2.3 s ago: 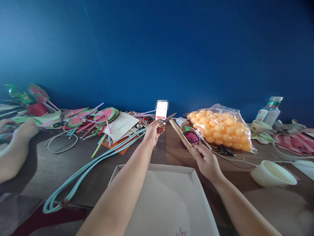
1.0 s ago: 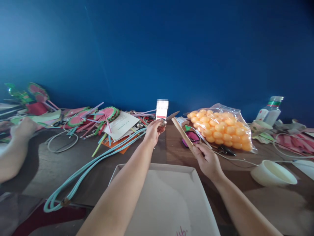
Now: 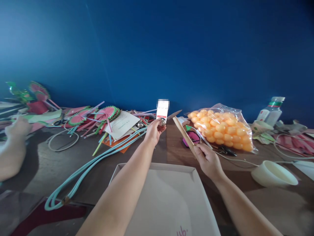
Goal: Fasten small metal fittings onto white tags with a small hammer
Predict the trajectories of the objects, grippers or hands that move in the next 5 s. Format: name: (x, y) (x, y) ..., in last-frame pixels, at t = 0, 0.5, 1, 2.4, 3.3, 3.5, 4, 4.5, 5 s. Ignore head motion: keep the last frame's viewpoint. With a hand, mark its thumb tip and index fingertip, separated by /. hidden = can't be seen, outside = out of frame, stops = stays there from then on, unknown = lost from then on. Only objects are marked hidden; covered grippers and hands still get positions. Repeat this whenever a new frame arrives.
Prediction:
small hammer with wooden handle: (187, 138) (185, 138) (186, 141) (184, 140) (186, 139) (185, 139) (185, 144) (182, 151) (183, 152)
small round shiny metal bell: (162, 122) (161, 122) (162, 124) (160, 122) (162, 122) (161, 122) (155, 121) stops
left hand: (160, 119)/(161, 119) (160, 118)/(161, 120) (159, 118)/(161, 120) (167, 123)/(162, 117) (165, 126)/(164, 117) (164, 125)/(162, 117) (158, 124)/(154, 117) stops
right hand: (194, 148)/(191, 147) (194, 148)/(190, 148) (193, 148)/(190, 148) (193, 150)/(189, 147) (194, 149)/(190, 146) (194, 149)/(191, 146) (191, 150)/(188, 147) (187, 155)/(186, 151) (186, 156)/(186, 151)

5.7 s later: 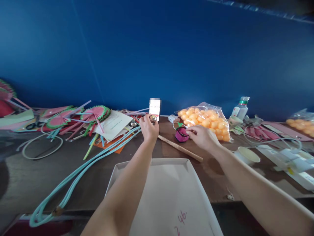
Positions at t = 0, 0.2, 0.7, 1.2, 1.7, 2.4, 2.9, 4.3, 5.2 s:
small round shiny metal bell: (153, 119) (152, 119) (142, 117) (143, 117) (145, 118) (147, 118) (147, 118) (149, 118) (151, 118)
left hand: (155, 121)/(152, 115) (154, 121)/(151, 114) (147, 117)/(142, 114) (149, 117)/(143, 115) (149, 118)/(144, 115) (151, 119)/(146, 114) (151, 122)/(146, 115) (150, 122)/(148, 112) (151, 122)/(150, 113)
right hand: (188, 132)/(186, 132) (183, 130)/(181, 129) (181, 135)/(182, 134) (182, 135)/(182, 135) (182, 135)/(182, 135) (152, 99)/(152, 98) (157, 112)/(157, 112) (154, 115)/(153, 115) (155, 116)/(154, 118)

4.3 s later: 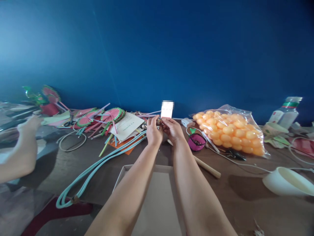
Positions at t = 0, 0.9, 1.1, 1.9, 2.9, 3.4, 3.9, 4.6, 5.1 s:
right hand: (163, 119)/(162, 119) (164, 121)/(164, 121) (164, 121)/(164, 121) (164, 120)/(165, 121) (163, 121)/(164, 122) (163, 121)/(163, 121) (162, 121)/(163, 122) (162, 122)/(164, 124) (162, 122)/(165, 124)

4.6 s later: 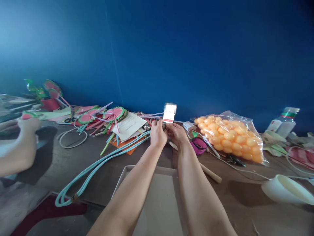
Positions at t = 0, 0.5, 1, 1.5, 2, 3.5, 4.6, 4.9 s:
right hand: (166, 125)/(168, 126) (166, 124)/(169, 127) (172, 119)/(170, 122) (167, 123)/(166, 122) (170, 121)/(166, 121) unknown

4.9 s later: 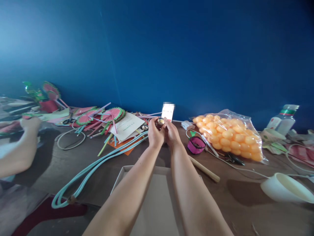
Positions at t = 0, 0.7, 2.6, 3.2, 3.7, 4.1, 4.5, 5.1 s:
small hammer with wooden handle: (193, 161) (193, 161) (193, 161) (193, 161) (193, 161) (189, 159) (194, 148) (193, 148)
small round shiny metal bell: (160, 123) (161, 122) (161, 122) (159, 121) (160, 123) (161, 125) (160, 126) (167, 128)
right hand: (165, 119)/(161, 119) (165, 119)/(160, 119) (168, 118)/(162, 121) (173, 117)/(169, 118) (191, 150)/(190, 148) (194, 164)/(192, 158) (203, 162)/(199, 158) (202, 162)/(198, 163)

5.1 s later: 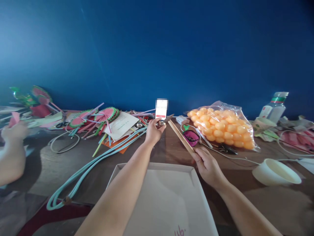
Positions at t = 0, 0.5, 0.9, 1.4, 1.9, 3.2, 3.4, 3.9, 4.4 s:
small hammer with wooden handle: (184, 142) (185, 140) (185, 141) (184, 144) (185, 142) (183, 149) (184, 150) stops
small round shiny metal bell: (160, 124) (161, 124) (161, 124) (159, 124) (160, 124) (150, 121) stops
left hand: (165, 126)/(162, 119) (165, 125)/(162, 119) (166, 125)/(163, 119) (165, 125)/(163, 119) (165, 125)/(163, 119) (154, 120)/(149, 117) (155, 120)/(150, 117) (157, 121)/(152, 118) (158, 121)/(153, 119)

